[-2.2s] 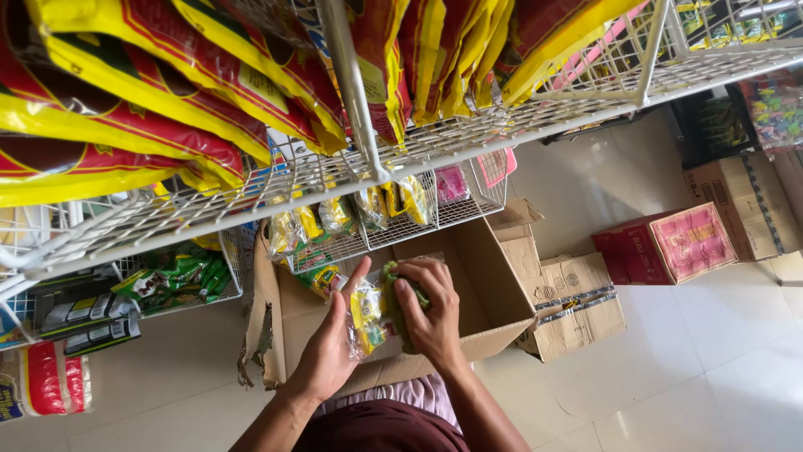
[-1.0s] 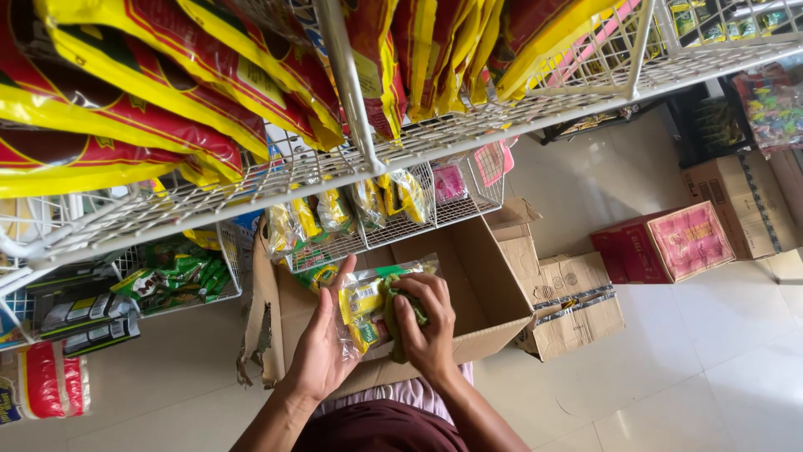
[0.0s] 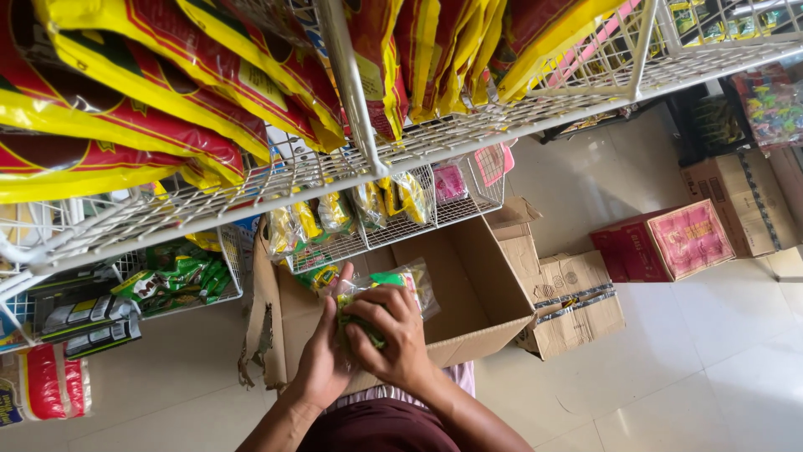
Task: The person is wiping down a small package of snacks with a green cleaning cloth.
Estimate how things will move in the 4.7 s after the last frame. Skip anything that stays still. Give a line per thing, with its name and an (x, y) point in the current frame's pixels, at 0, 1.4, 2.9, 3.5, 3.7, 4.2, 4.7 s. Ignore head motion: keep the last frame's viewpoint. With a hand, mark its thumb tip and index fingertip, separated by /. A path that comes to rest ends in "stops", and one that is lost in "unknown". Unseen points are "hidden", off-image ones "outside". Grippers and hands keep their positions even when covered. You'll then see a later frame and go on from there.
yellow and green snack package: (386, 295) (369, 319) (387, 291) (390, 289) (376, 304) (376, 305) (383, 295)
green cleaning cloth: (365, 329) (396, 307) (379, 322) (378, 324) (396, 315) (388, 321) (381, 317)
left hand: (329, 299)/(351, 265) (343, 300)/(368, 262) (339, 301)/(364, 262) (340, 299)/(364, 261) (336, 298)/(358, 257) (342, 296)/(364, 259) (341, 297)/(364, 259)
right hand: (349, 330)/(347, 307) (390, 282)/(387, 265) (375, 315)/(372, 287) (369, 319)/(367, 292) (387, 296)/(384, 273) (381, 305)/(375, 283) (375, 306)/(371, 282)

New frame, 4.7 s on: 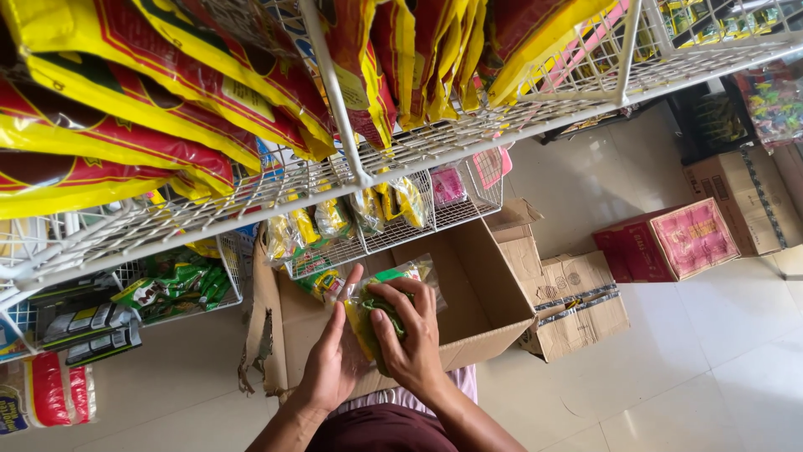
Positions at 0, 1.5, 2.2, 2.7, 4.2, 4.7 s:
yellow and green snack package: (383, 301) (377, 311) (388, 301) (383, 318) (377, 330) (380, 340)
green cleaning cloth: (381, 323) (384, 324) (385, 331) (423, 315) (425, 310) (438, 317)
left hand: (341, 303)/(364, 266) (342, 306)/(367, 268) (342, 308)/(369, 272) (329, 308)/(359, 271) (318, 319)/(355, 286) (323, 324)/(359, 293)
right hand: (375, 313)/(370, 289) (379, 309)/(374, 284) (379, 320)/(374, 291) (423, 286)/(417, 267) (430, 277)/(423, 256) (444, 274)/(419, 275)

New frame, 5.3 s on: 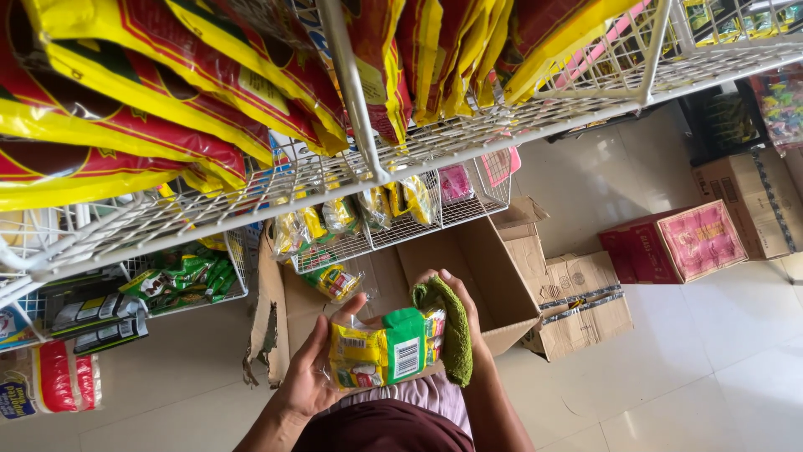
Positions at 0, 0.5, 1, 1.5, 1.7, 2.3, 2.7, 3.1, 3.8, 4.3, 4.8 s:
yellow and green snack package: (386, 347) (389, 348) (380, 333) (382, 318) (384, 316) (397, 295) (381, 312) (401, 292) (382, 303) (405, 314) (398, 310)
green cleaning cloth: (452, 326) (457, 329) (466, 307) (482, 291) (474, 294) (367, 320) (407, 300) (357, 336) (417, 319) (446, 317) (442, 312)
left hand: (325, 318)/(364, 296) (324, 316)/(364, 296) (308, 310)/(342, 284) (316, 309)/(350, 276) (320, 308)/(355, 275) (327, 306)/(353, 269) (327, 300)/(356, 263) (328, 292)/(354, 260) (348, 304)/(384, 277) (378, 320)/(387, 290) (376, 307)/(389, 282)
right hand: (445, 273)/(417, 293) (449, 276)/(421, 298) (487, 266)/(456, 262) (512, 265)/(489, 249) (509, 267)/(480, 256) (361, 333)/(361, 299) (406, 289)/(406, 266) (340, 382)/(347, 313) (402, 344)/(402, 282) (429, 325)/(418, 267) (427, 312)/(417, 262)

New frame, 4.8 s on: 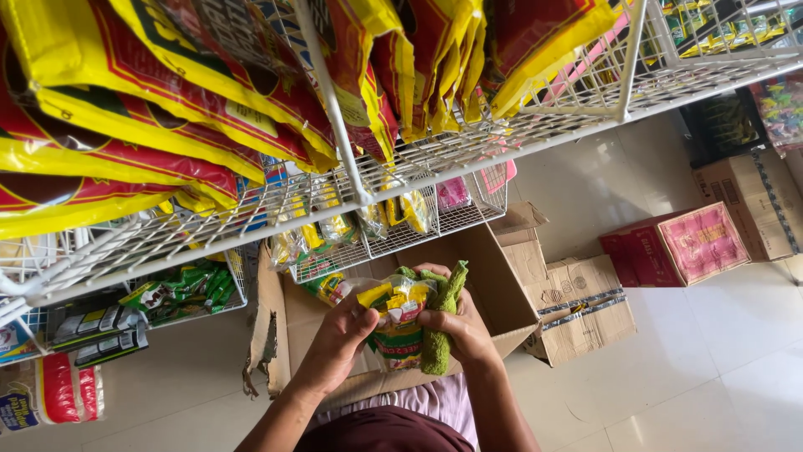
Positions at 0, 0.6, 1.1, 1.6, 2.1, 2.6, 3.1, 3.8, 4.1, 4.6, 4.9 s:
yellow and green snack package: (397, 319) (382, 305) (389, 310) (387, 306) (372, 300) (390, 282) (381, 294) (380, 292) (384, 286) (392, 285) (378, 311)
green cleaning cloth: (440, 320) (442, 299) (428, 303) (417, 300) (389, 295) (376, 311) (385, 317) (390, 306) (385, 319) (376, 325) (393, 308)
left hand: (375, 317)/(388, 291) (379, 315)/(381, 283) (385, 326)/(398, 283) (372, 312)/(389, 283) (349, 288)/(391, 262) (340, 299)/(384, 260) (352, 305)/(382, 263) (351, 306)/(383, 265) (350, 307)/(380, 264) (341, 298)/(388, 262) (347, 300)/(396, 269)
right hand: (426, 321)/(415, 270) (421, 301)/(429, 264) (421, 287)/(421, 281) (407, 284)/(407, 275) (393, 298)/(391, 275) (365, 320)/(368, 302) (376, 303)/(381, 286) (383, 302)/(387, 279) (364, 313)/(375, 298) (361, 329)/(363, 306) (387, 297)/(391, 278)

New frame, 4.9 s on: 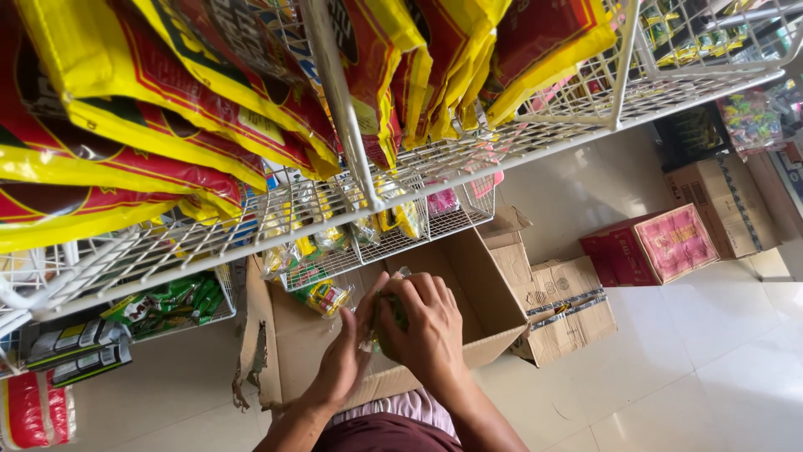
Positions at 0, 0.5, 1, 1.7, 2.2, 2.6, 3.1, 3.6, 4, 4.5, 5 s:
yellow and green snack package: (375, 320) (377, 322) (380, 326) (381, 332) (384, 340) (394, 339) (410, 295) (378, 356) (406, 300) (389, 330) (406, 301)
green cleaning cloth: (390, 316) (404, 306) (405, 316) (405, 315) (414, 328) (419, 328) (397, 346) (406, 335) (386, 334) (415, 315) (382, 337)
left hand: (345, 310)/(391, 277) (339, 313)/(386, 279) (351, 315)/(393, 287) (353, 321)/(393, 287) (354, 322)/(401, 297) (384, 349)/(406, 315) (387, 369)/(396, 369) (378, 358)/(398, 303) (362, 315)/(392, 283) (357, 315)/(391, 281) (348, 315)/(377, 280)
right hand: (384, 305)/(387, 286) (395, 289)/(400, 262) (399, 281)/(398, 273) (400, 287)/(406, 274) (401, 301)/(412, 291) (408, 296)/(418, 289) (371, 327)/(378, 320) (394, 305)/(403, 290) (382, 331)/(391, 309) (415, 303)/(416, 288) (379, 342)/(377, 315)

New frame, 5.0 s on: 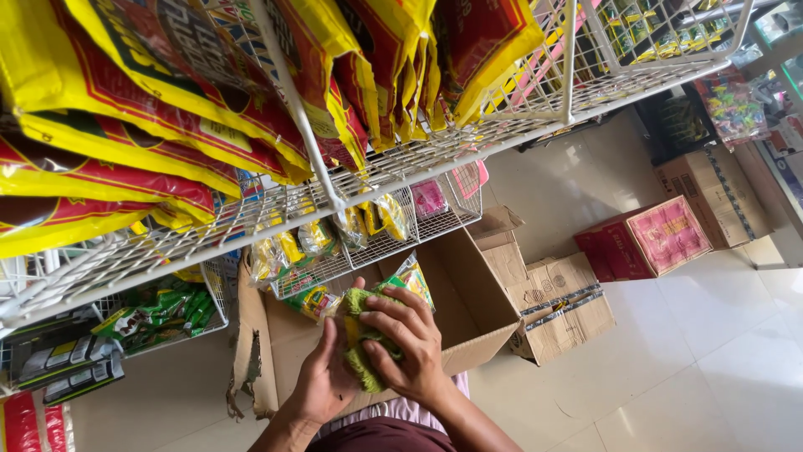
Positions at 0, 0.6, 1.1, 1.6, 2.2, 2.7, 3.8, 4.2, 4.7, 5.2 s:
yellow and green snack package: (391, 301) (371, 330) (381, 307) (394, 298) (355, 339) (358, 334) (356, 339) (351, 319) (366, 306) (394, 298)
green cleaning cloth: (368, 339) (417, 307) (369, 338) (358, 352) (380, 335) (400, 315) (386, 337) (478, 374) (414, 405) (480, 320)
left hand: (333, 319)/(362, 282) (322, 316)/(362, 281) (320, 317)/(357, 285) (329, 321)/(359, 288) (321, 323)/(358, 288) (311, 316)/(348, 280) (327, 326)/(363, 290) (290, 322)/(330, 280) (317, 297)/(352, 263) (329, 283)/(367, 255)
right hand: (365, 344)/(362, 317) (419, 295)/(415, 278) (367, 343)/(365, 321) (352, 357)/(347, 329) (374, 330)/(370, 304) (397, 310)/(398, 283) (382, 321)/(370, 299) (454, 355)/(444, 316) (405, 379)/(417, 375) (496, 296)/(488, 283)

